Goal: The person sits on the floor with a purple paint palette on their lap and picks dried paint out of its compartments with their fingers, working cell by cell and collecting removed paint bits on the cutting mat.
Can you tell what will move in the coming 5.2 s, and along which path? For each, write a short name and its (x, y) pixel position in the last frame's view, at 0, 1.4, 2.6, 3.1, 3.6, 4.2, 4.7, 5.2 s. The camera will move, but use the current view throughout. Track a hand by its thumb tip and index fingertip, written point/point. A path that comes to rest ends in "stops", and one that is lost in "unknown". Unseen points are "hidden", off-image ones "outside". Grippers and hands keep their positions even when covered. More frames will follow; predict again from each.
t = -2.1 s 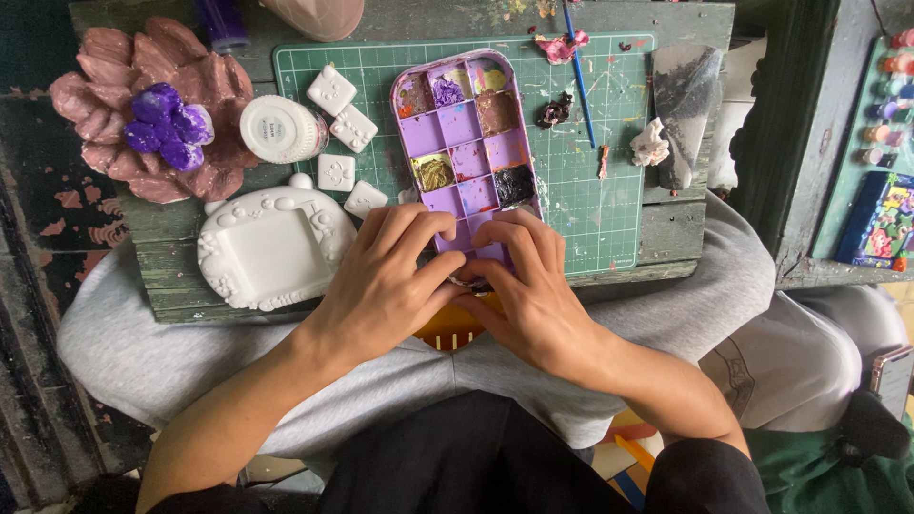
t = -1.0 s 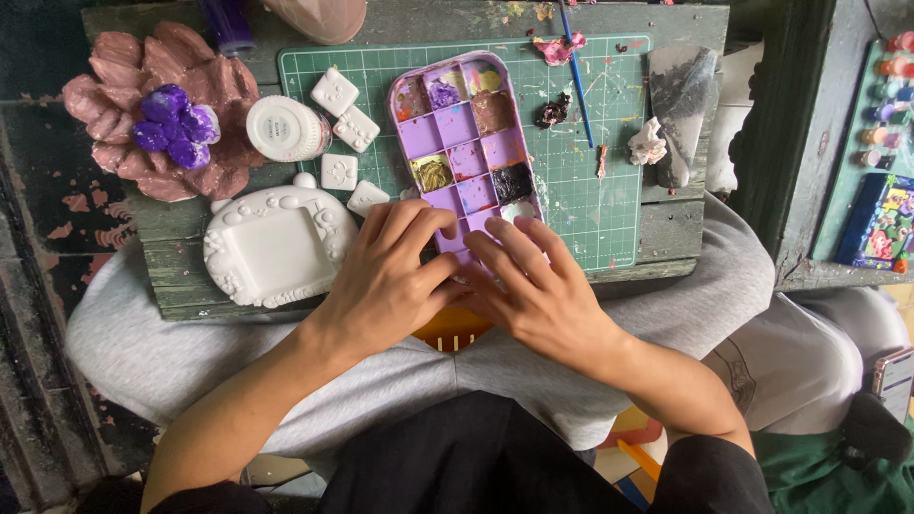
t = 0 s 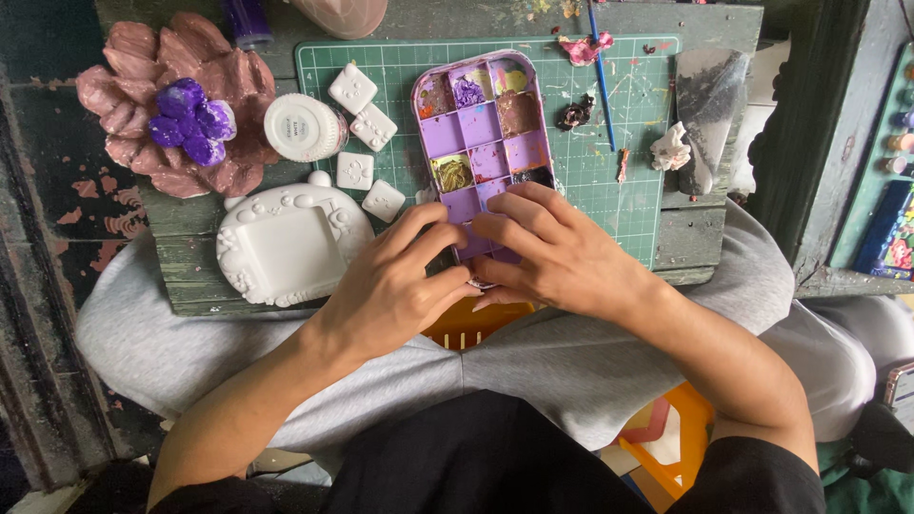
left hand: (467, 292)/(453, 278) (481, 299)/(479, 279) (480, 299)/(479, 280) (482, 298)/(474, 269) (486, 299)/(468, 269) stops
right hand: (487, 291)/(480, 262) (478, 326)/(482, 227) (476, 311)/(471, 225) (476, 311)/(474, 226) (474, 308)/(470, 228) (477, 306)/(466, 225) stops

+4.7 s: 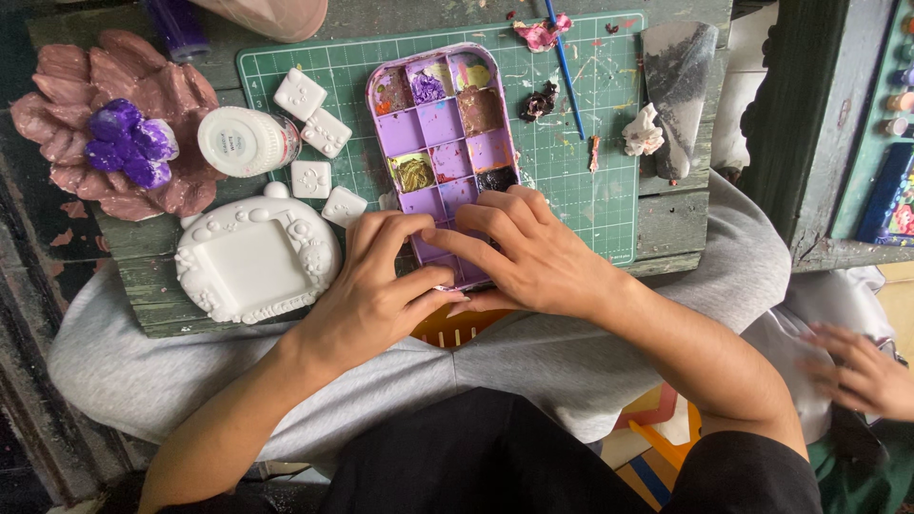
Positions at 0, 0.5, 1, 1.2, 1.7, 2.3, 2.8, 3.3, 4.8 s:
left hand: (456, 303)/(444, 278) (463, 304)/(446, 274) (459, 305)/(441, 269) (451, 304)/(448, 279) (457, 301)/(437, 253) (448, 299)/(423, 263) (433, 302)/(437, 282) (431, 301)/(429, 290) (431, 280)/(431, 260)
right hand: (459, 305)/(438, 229) (461, 302)/(440, 232) (458, 302)/(432, 235) (458, 303)/(435, 235) (456, 302)/(432, 236) (452, 304)/(433, 235) (464, 302)/(458, 279) (461, 303)/(449, 289) (442, 298)/(439, 277)

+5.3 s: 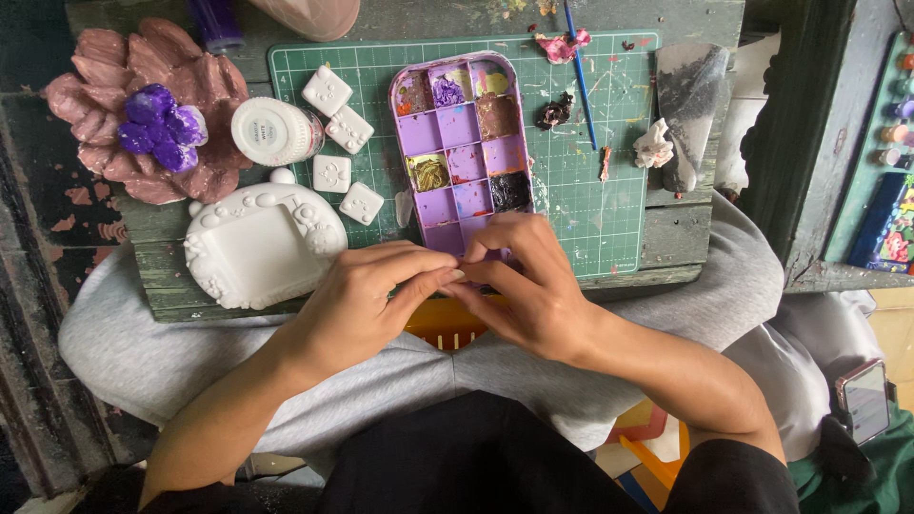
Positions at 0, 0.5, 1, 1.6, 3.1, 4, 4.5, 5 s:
small whitish dried paint scrap: (460, 266) (512, 179) (571, 80) stops
left hand: (445, 281)/(450, 261) (430, 277)/(448, 239) (447, 307)/(442, 263) (442, 303)/(433, 241) stops
right hand: (453, 293)/(460, 274) (512, 235)/(519, 224) (536, 193)/(538, 173) (451, 306)/(447, 263) (453, 301)/(451, 264) stops

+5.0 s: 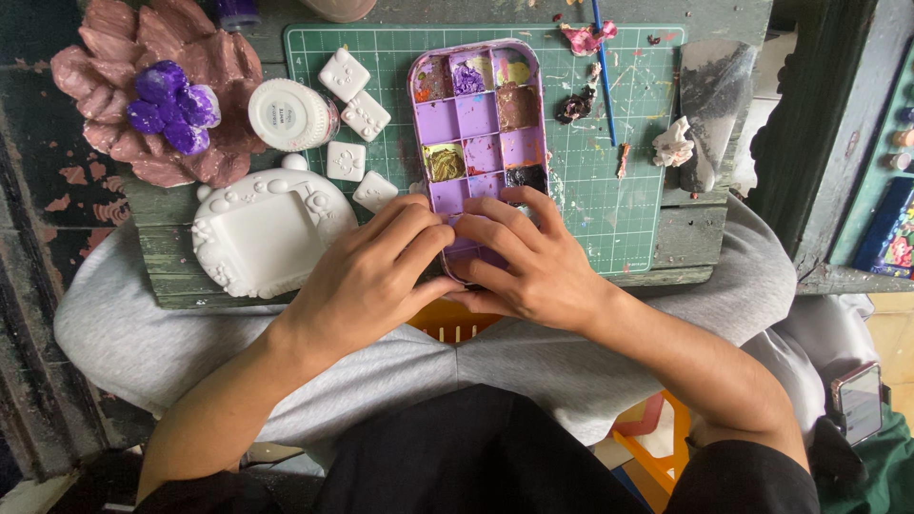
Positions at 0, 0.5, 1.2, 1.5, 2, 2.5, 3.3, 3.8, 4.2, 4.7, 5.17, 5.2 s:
right hand: (461, 293)/(465, 261) (452, 299)/(455, 256) (453, 302)/(453, 249) (453, 302)/(457, 257) (459, 283)/(457, 260) (466, 283)/(458, 260) (460, 267)/(458, 248) (458, 275)/(457, 251) (458, 271)/(456, 251) (455, 266)/(457, 246) (462, 283)/(453, 258) (461, 283)/(452, 259)

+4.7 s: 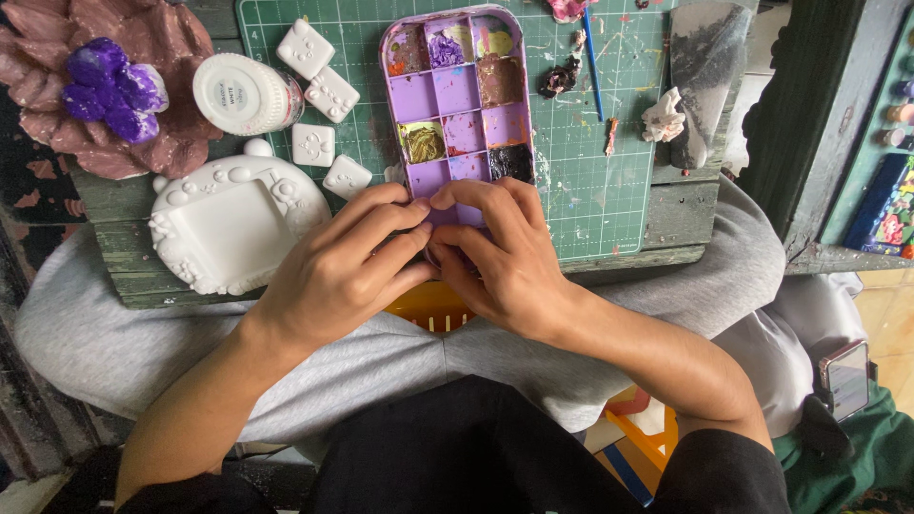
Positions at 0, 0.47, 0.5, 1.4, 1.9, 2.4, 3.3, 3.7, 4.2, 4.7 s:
left hand: (423, 273)/(423, 232) (428, 278)/(427, 231) (428, 278)/(427, 231) (421, 273)/(421, 231) (427, 278)/(422, 232) (431, 277)/(422, 234) (423, 277)/(418, 236) (428, 280)/(423, 235) (442, 297)/(454, 275) (420, 242)/(424, 230)
right hand: (438, 255)/(438, 234) (445, 272)/(434, 247) (444, 273)/(434, 248) (438, 260)/(441, 241) (456, 276)/(434, 251) (454, 272)/(435, 250) (446, 267)/(447, 247) (466, 268)/(460, 244) (475, 293)/(459, 275) (471, 274)/(452, 246)

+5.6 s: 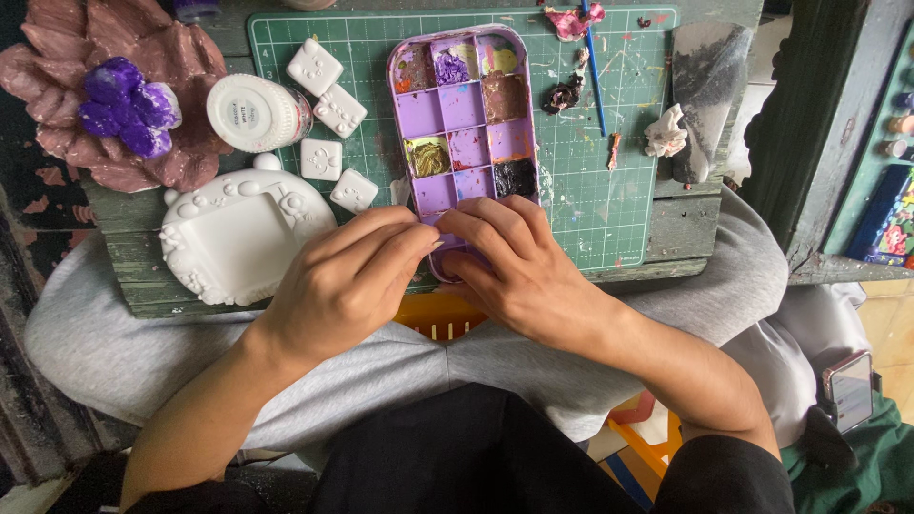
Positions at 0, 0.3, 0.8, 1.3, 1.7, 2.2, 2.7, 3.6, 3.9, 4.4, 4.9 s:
left hand: (421, 246)/(423, 229) (421, 249)/(424, 231) (427, 253)/(431, 235) (440, 274)/(440, 262) (452, 305)/(446, 289) (464, 290)/(463, 271) (461, 293)/(457, 279) (454, 339)/(442, 325) (446, 335)/(424, 328) (432, 288)/(417, 247) (437, 285)/(416, 247)
right hand: (463, 292)/(451, 254) (460, 285)/(448, 248) (459, 294)/(473, 265) (482, 329)/(497, 305) (501, 323)/(495, 304) (496, 339)/(488, 314) (494, 288)/(492, 268) (503, 225)/(508, 207) (458, 296)/(454, 253) (449, 295)/(444, 246) (450, 295)/(452, 247)

